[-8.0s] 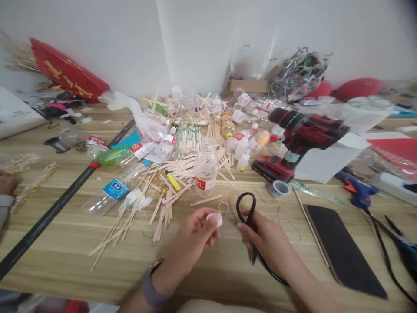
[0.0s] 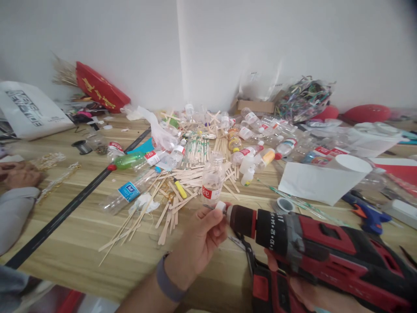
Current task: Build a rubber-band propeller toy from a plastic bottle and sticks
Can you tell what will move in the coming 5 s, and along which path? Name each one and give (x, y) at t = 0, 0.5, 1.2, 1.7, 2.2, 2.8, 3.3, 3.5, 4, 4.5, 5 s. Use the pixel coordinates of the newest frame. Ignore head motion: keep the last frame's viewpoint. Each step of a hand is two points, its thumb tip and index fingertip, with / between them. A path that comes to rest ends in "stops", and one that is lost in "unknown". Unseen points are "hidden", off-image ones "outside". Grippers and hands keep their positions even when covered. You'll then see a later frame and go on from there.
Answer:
white bottle cap: (221, 207) (195, 203) (209, 222) (212, 225) (214, 224) (217, 231) (213, 238) (212, 240) (209, 247) stops
black scissors: (248, 250) (248, 250) (248, 250) (248, 250) (248, 250) (248, 250) (248, 250) (245, 246) (245, 245) (259, 235) (259, 229)
red and black cordless drill: hidden hidden (334, 149) (311, 156) (299, 157) (294, 157) stops
clear plastic bottle with red label: (212, 183) (212, 183) (212, 183) (212, 183) (212, 183) (212, 183) (212, 183) (212, 183) (212, 178) (209, 200) (213, 221)
left hand: (222, 210)/(225, 211) (196, 198)/(203, 200) (215, 216)/(217, 219) (213, 221)/(218, 222) (216, 221)/(220, 222) (221, 232)/(224, 230) (219, 250)/(227, 252) (218, 250)/(222, 240) (222, 190)/(201, 165) (213, 187)/(205, 172) (224, 212)/(204, 182)

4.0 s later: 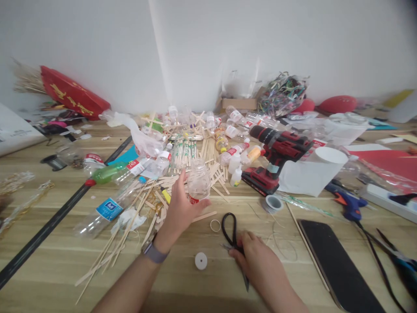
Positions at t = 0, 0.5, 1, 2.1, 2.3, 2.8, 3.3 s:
black scissors: (238, 250) (249, 244) (246, 243) (245, 241) (244, 237) (235, 229) (243, 247)
clear plastic bottle with red label: (198, 185) (195, 211) (200, 236) (189, 239) (192, 240) (198, 233) (190, 218)
left hand: (209, 197)/(186, 172) (198, 197)/(190, 180) (210, 225)/(189, 191) (198, 220)/(180, 189) (201, 221)/(185, 192) (209, 229)/(189, 191) (198, 222)/(178, 187)
right hand: (238, 249)/(237, 250) (244, 242)/(239, 239) (237, 241)/(231, 233) (232, 231)/(233, 242) (231, 232)/(230, 238) (227, 227)/(223, 228) (228, 230)/(237, 243)

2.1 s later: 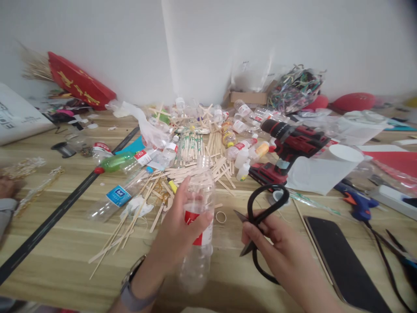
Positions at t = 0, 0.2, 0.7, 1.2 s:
black scissors: (255, 231) (254, 228) (244, 219) (250, 238)
clear plastic bottle with red label: (199, 226) (201, 228) (206, 222) (199, 207)
left hand: (209, 209)/(189, 179) (211, 210)/(193, 183) (218, 218)/(198, 182) (207, 211)/(188, 177)
right hand: (242, 221)/(242, 232) (241, 222)/(239, 228) (237, 217)/(232, 218) (236, 221)/(244, 234)

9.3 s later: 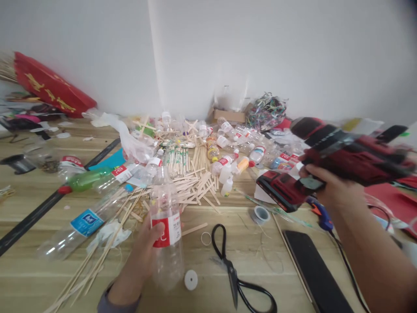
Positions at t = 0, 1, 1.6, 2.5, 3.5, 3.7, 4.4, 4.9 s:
black scissors: (231, 272) (231, 272) (226, 266) (215, 267) (213, 253) (213, 251) (214, 264) (215, 265)
red and black cordless drill: (332, 163) (265, 165) stops
clear plastic bottle with red label: (166, 230) (172, 231) (170, 227) (175, 214) (178, 206) (173, 205) stops
left hand: (164, 218)/(167, 200) (168, 220)/(171, 202) (161, 210)/(172, 208) (160, 193)/(174, 199) (186, 202)/(185, 199) (188, 202)/(183, 200) unknown
right hand: (304, 160)/(294, 165) (255, 166)/(254, 166) (224, 269)/(226, 265) (212, 260)/(209, 258) (207, 247)/(204, 256) (212, 253)/(208, 244) (205, 243)/(201, 265) (205, 242)/(201, 267)

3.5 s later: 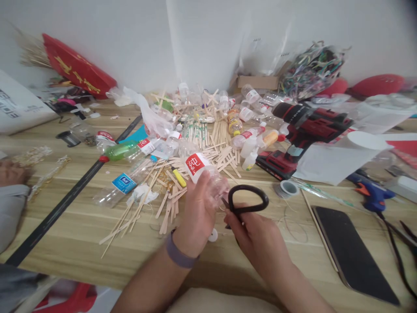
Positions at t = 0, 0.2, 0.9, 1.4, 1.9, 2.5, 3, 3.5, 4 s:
black scissors: (237, 213) (238, 210) (237, 221) (239, 222) (235, 221) (232, 216) (231, 215) (230, 203) (229, 214)
clear plastic bottle with red label: (201, 171) (196, 170) (196, 169) (196, 169) (196, 169) (195, 168) (189, 169) stops
right hand: (230, 209)/(226, 217) (236, 213)/(230, 207) (228, 205)/(223, 224) (228, 204)/(223, 225) (226, 205)/(221, 225) (222, 201)/(214, 224) (222, 205)/(218, 225) (222, 203)/(219, 214) (218, 203)/(215, 224)

